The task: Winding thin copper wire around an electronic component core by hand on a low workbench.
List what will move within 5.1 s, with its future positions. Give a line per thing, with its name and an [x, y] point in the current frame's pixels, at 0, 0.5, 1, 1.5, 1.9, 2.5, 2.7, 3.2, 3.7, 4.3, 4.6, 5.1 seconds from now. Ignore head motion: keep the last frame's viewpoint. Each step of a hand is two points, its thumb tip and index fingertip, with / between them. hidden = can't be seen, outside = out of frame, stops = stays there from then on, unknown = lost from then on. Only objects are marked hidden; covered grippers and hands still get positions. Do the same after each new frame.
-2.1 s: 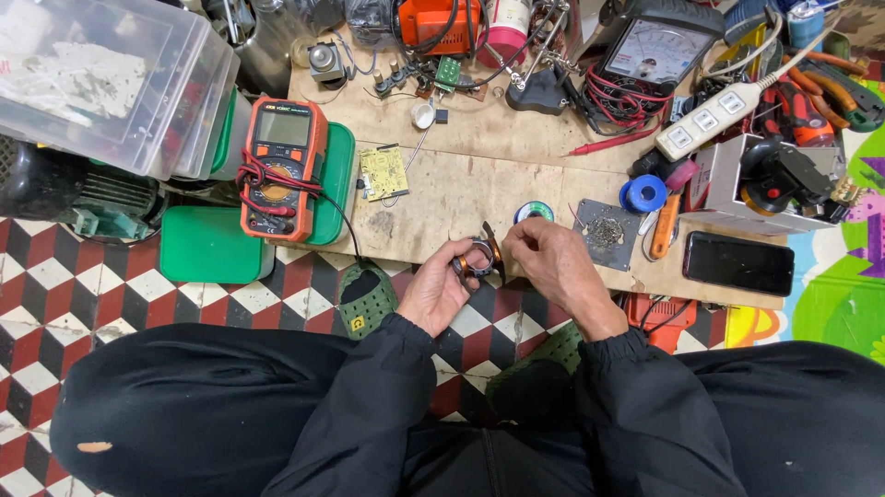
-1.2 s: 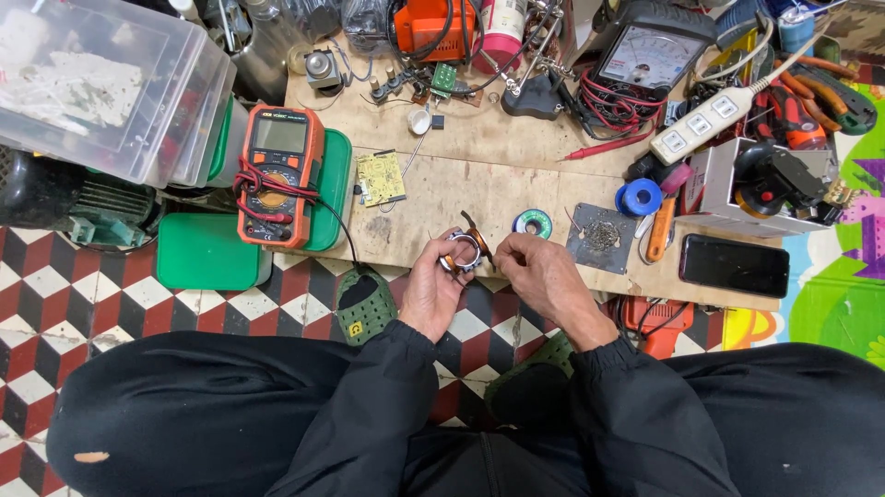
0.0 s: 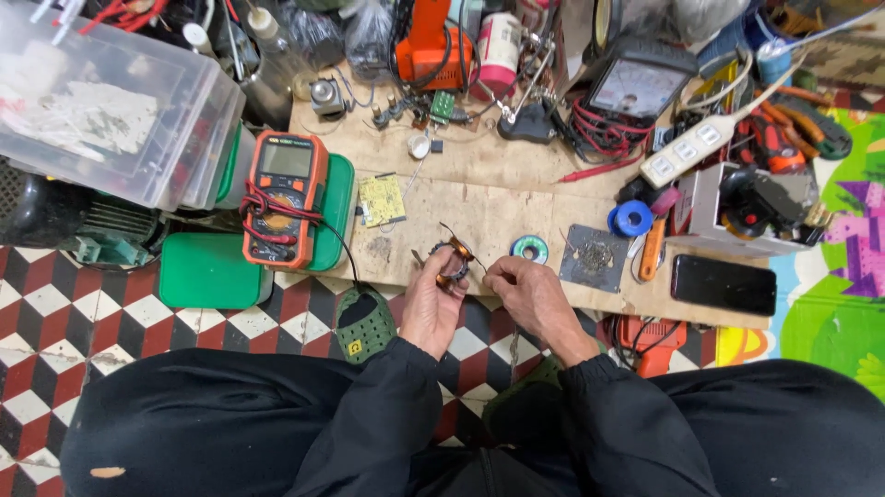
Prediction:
small motor stator with copper coils: [451, 265] [462, 255] [478, 276] [486, 291] [483, 290] [472, 284] [470, 277] [462, 264] [458, 263] [471, 271] [487, 290] [492, 292]
left hand: [450, 247]/[445, 249] [462, 239]/[459, 245] [484, 249]/[479, 259] [501, 273]/[499, 273] [497, 269]/[495, 266] [483, 268]/[480, 265] [476, 259]/[474, 257] [455, 246]/[459, 244] [448, 239]/[452, 240] [464, 237]/[467, 252] [491, 265]/[495, 266] [505, 288]/[494, 264]
right hand: [493, 280]/[487, 283] [498, 252]/[490, 253] [495, 237]/[489, 239] [498, 226]/[492, 224] [501, 221]/[493, 219] [513, 236]/[508, 241] [509, 250]/[505, 258] [509, 277]/[512, 293] [503, 290]/[510, 301] [504, 274]/[498, 281] [512, 259]/[502, 263] [521, 251]/[515, 257]

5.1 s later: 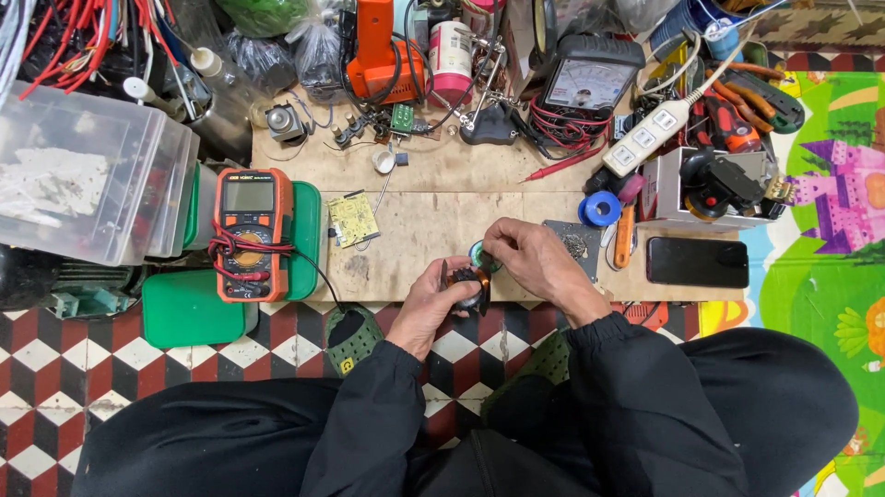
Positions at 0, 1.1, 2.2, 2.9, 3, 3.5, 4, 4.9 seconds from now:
small motor stator with copper coils: [469, 290] [453, 271] [432, 262] [457, 284] [460, 290] [469, 302] [473, 311] [458, 292]
left hand: [480, 285]/[469, 262] [454, 261]/[446, 248] [441, 243]/[424, 248] [456, 254]/[456, 269] [461, 259]/[458, 275] [479, 278]/[476, 280] [492, 303]/[484, 293] [471, 295]/[467, 285]
right hand: [491, 247]/[486, 254] [486, 280]/[487, 282] [486, 295]/[482, 299] [483, 255]/[478, 262] [485, 248]/[477, 255] [483, 239]/[475, 244] [485, 233]/[478, 238] [528, 244]/[524, 250]

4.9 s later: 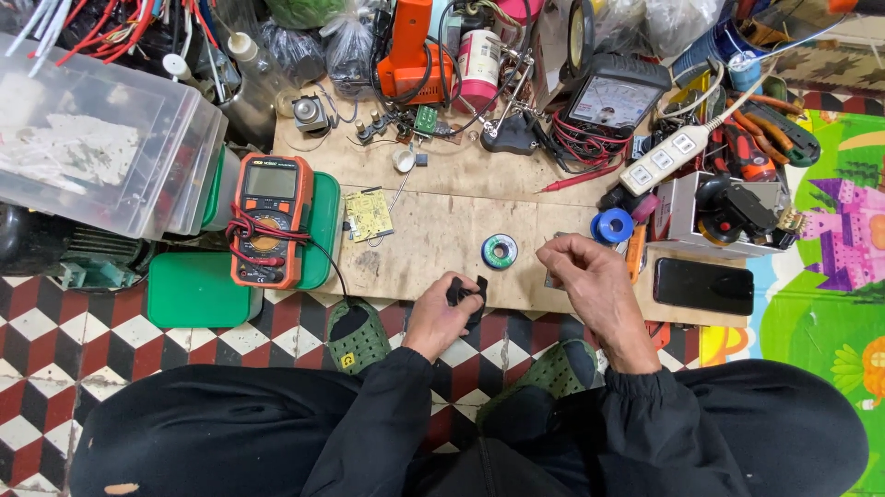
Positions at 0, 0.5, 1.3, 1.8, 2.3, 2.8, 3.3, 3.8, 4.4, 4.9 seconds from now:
small motor stator with copper coils: [466, 298] [434, 267] [418, 253] [428, 265] [436, 262] [437, 264] [455, 276] [480, 299] [458, 283] [445, 270]
left hand: [480, 302]/[476, 292] [450, 264]/[431, 242] [441, 252]/[396, 224] [454, 264]/[408, 231] [441, 259]/[425, 238] [430, 253]/[424, 244] [451, 259]/[449, 262] [486, 292]/[481, 281] [462, 275]/[453, 268] [442, 258]/[436, 255]
right hand: [542, 255]/[538, 260] [536, 284]/[529, 285] [534, 294]/[524, 296] [534, 296]/[529, 300] [529, 296]/[519, 300] [517, 310]/[508, 315] [495, 288]/[488, 292] [502, 255]/[492, 254] [500, 284]/[491, 288] [490, 301]/[485, 306]

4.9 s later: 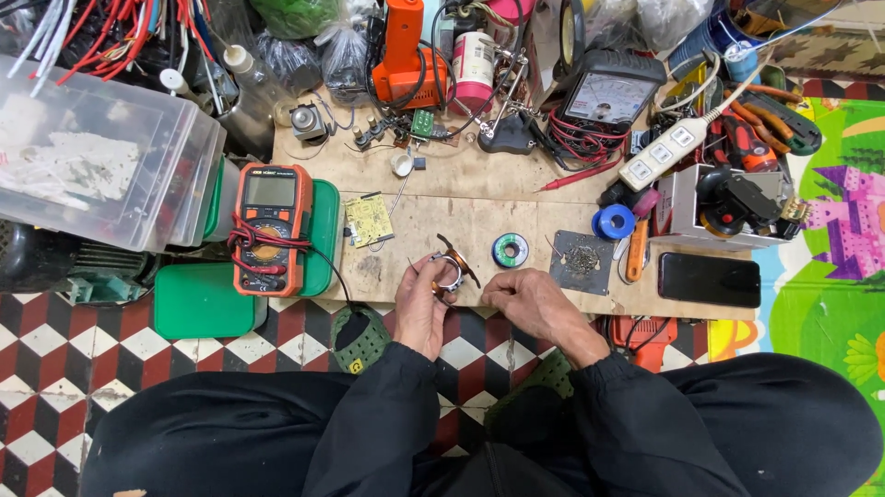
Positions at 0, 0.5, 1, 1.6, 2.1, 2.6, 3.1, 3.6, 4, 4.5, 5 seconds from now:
small motor stator with copper coils: [447, 272] [468, 288] [479, 309] [464, 289] [456, 279] [458, 285] [479, 305] [479, 315] [471, 307] [458, 281] [459, 283]
blue wire spool with green label: [510, 250] [510, 250] [510, 250] [510, 250] [510, 250] [510, 250] [510, 250] [510, 250] [513, 260] [517, 272] [521, 284]
left hand: [442, 260]/[437, 258] [467, 275]/[468, 269] [487, 307]/[483, 293] [466, 281]/[460, 277] [453, 266]/[446, 264] [458, 269]/[453, 271] [483, 295]/[480, 287] [486, 311]/[483, 295] [481, 309]/[478, 292] [464, 279]/[455, 263] [473, 274]/[455, 266]
right hand: [492, 302]/[487, 307] [496, 282]/[483, 280] [499, 271]/[492, 265] [502, 298]/[496, 301] [495, 316]/[489, 322] [489, 303]/[481, 304] [492, 284]/[486, 280] [491, 285]/[483, 277] [496, 280]/[492, 281] [494, 294]/[490, 299] [491, 306]/[485, 310]

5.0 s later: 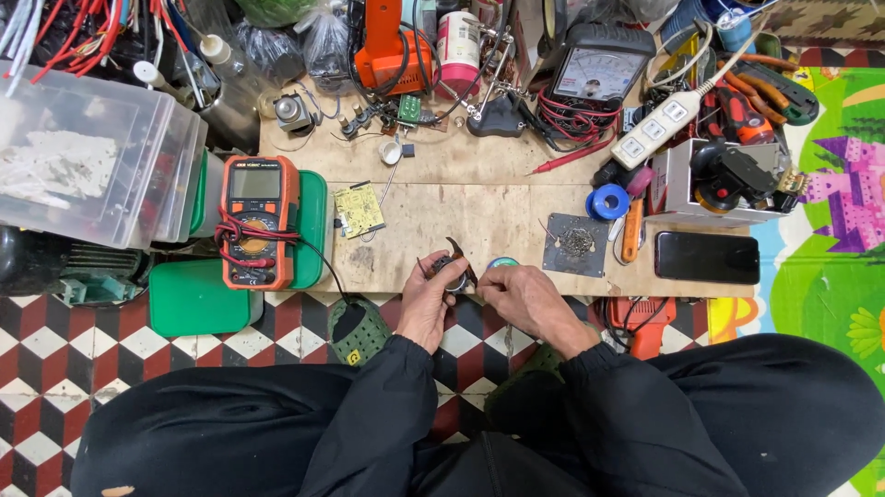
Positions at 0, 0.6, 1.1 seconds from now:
small motor stator with copper coils: [452, 272] [431, 258] [431, 256]
blue wire spool with green label: [503, 271] [492, 291] [486, 292]
left hand: [466, 262]/[448, 255] [433, 234]/[421, 236] [430, 238]/[419, 239]

